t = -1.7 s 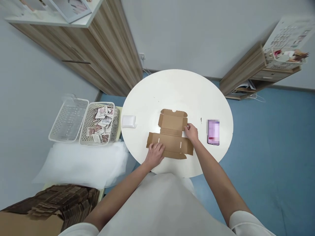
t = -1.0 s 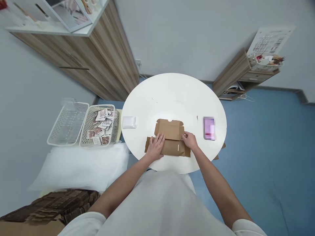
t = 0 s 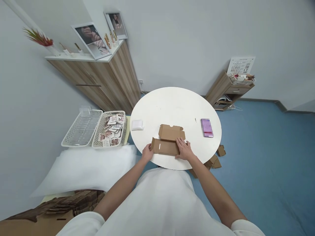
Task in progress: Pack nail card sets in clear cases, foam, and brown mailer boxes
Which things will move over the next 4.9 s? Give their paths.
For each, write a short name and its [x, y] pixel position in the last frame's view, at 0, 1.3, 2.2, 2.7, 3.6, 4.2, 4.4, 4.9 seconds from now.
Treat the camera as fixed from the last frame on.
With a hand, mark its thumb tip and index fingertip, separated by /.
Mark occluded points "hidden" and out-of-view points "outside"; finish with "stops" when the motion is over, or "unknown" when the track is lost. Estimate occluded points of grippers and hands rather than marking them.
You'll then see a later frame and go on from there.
brown cardboard mailer box: [169, 142] [169, 143] [171, 144] [173, 144] [176, 135] stops
left hand: [153, 150]/[152, 144] [158, 150]/[158, 144] [165, 160]/[161, 140] [169, 162]/[164, 142] [176, 153]/[167, 134] [150, 140]/[141, 133] [132, 129]/[128, 128] [136, 129]/[134, 126]
right hand: [175, 158]/[176, 140] [172, 161]/[172, 142] [190, 150]/[185, 150] [183, 151]/[184, 148] [184, 143]/[186, 139] [168, 135]/[171, 129] [146, 130]/[149, 128] [141, 126]/[145, 125]

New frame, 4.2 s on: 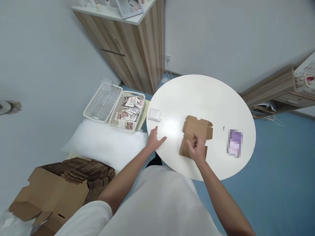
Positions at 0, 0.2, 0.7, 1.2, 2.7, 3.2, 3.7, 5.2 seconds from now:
brown cardboard mailer box: [196, 136] [196, 136] [196, 136] [196, 136] [196, 136] [194, 138] [196, 141] [190, 159]
white foam-wrapped packet: [155, 115] [155, 115] [156, 115] [160, 122] [194, 149] [193, 150] [193, 150] [188, 160]
left hand: [166, 137]/[158, 126] [150, 119]/[146, 116] [153, 119]/[152, 114] [155, 123]/[155, 122] [190, 140]/[189, 135] [184, 121]/[186, 128] [189, 132]/[190, 135] [176, 158]/[174, 146]
right hand: [189, 142]/[193, 134] [165, 126]/[167, 123] [159, 117]/[164, 116] [165, 124]/[166, 123] [204, 145]/[204, 142] [215, 129]/[207, 133] [213, 138]/[208, 136] [208, 168]/[208, 161]

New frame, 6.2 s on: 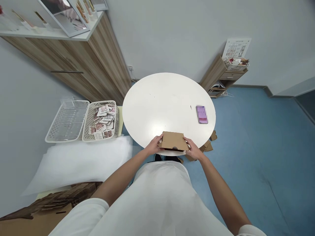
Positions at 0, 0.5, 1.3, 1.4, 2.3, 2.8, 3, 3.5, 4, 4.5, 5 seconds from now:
brown cardboard mailer box: [174, 142] [172, 144] [173, 135] [174, 135] [175, 136] [175, 132] [175, 138] [176, 138] [223, 144] [233, 137] [226, 135]
left hand: [164, 151]/[164, 134] [164, 150]/[164, 138] [165, 133]/[163, 128] [165, 133]/[164, 127] [164, 134]/[164, 131] [165, 139]/[166, 133] [168, 144]/[166, 138] [168, 142]/[167, 136] [212, 147]/[209, 138] [221, 143]/[216, 135] [187, 137]/[184, 134]
right hand: [187, 152]/[184, 137] [180, 154]/[182, 140] [184, 133]/[184, 131] [186, 133]/[184, 130] [186, 137]/[184, 132] [186, 140]/[185, 133] [186, 146]/[186, 141] [185, 143]/[187, 137] [227, 154]/[228, 151] [236, 154]/[239, 152] [210, 137]/[208, 132]

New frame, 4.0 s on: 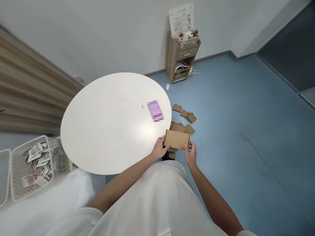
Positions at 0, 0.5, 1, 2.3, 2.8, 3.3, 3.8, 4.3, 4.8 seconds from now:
brown cardboard mailer box: [177, 140] [185, 127] [175, 130] hidden hidden hidden hidden hidden hidden
white card of pink press-on nails: hidden hidden hidden hidden hidden [28, 153] [16, 160] [38, 188] [84, 177]
left hand: [169, 145]/[166, 136] [178, 137]/[174, 129] [136, 148]/[135, 144] [27, 210]/[29, 201] [30, 168]/[32, 165] [31, 157]/[35, 156] [21, 165]/[27, 164] [34, 195]/[47, 186] [83, 183]/[89, 180]
right hand: [185, 146]/[189, 141] [196, 141]/[200, 136] [160, 138]/[159, 133] [38, 184]/[47, 178] [30, 159]/[35, 154] [38, 156]/[40, 149] [27, 158]/[31, 152] [46, 182]/[48, 172] [98, 175]/[103, 161]

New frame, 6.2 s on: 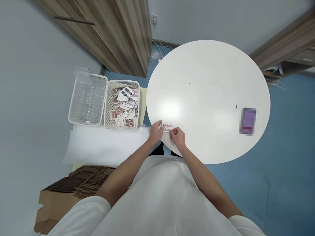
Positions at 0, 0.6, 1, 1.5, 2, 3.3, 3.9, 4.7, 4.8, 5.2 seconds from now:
white card of pink press-on nails: [167, 128] [168, 128] [161, 118] [159, 111] stops
clear plastic hinged case: hidden hidden hidden hidden hidden hidden [87, 80] [83, 92] [82, 99] [108, 145]
left hand: [162, 127]/[162, 121] [162, 139]/[164, 127] [155, 130]/[160, 120] [153, 124]/[157, 113] [154, 131]/[155, 121] [94, 136]/[94, 127] [87, 87]/[75, 76] [86, 101]/[77, 91] [85, 108]/[77, 98] [99, 150]/[100, 146]
right hand: [171, 130]/[172, 132] [171, 141]/[168, 133] [164, 132]/[162, 124] [160, 124]/[160, 117] [164, 130]/[163, 124] [108, 117]/[109, 110] [96, 86]/[97, 75] [90, 100]/[87, 85] [90, 106]/[86, 91] [119, 151]/[117, 133]

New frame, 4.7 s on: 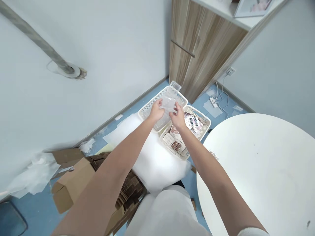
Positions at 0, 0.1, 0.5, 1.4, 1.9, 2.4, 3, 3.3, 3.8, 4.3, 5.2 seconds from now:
clear plastic hinged case: [168, 104] [167, 110] [176, 174] outside outside outside outside outside outside outside outside
left hand: [163, 110]/[163, 99] [162, 116]/[162, 105] [169, 175]/[167, 167] outside outside outside outside outside/[281, 235] outside outside outside
right hand: [170, 113]/[175, 101] [170, 120]/[175, 107] [184, 189]/[188, 167] outside outside outside outside outside outside outside outside

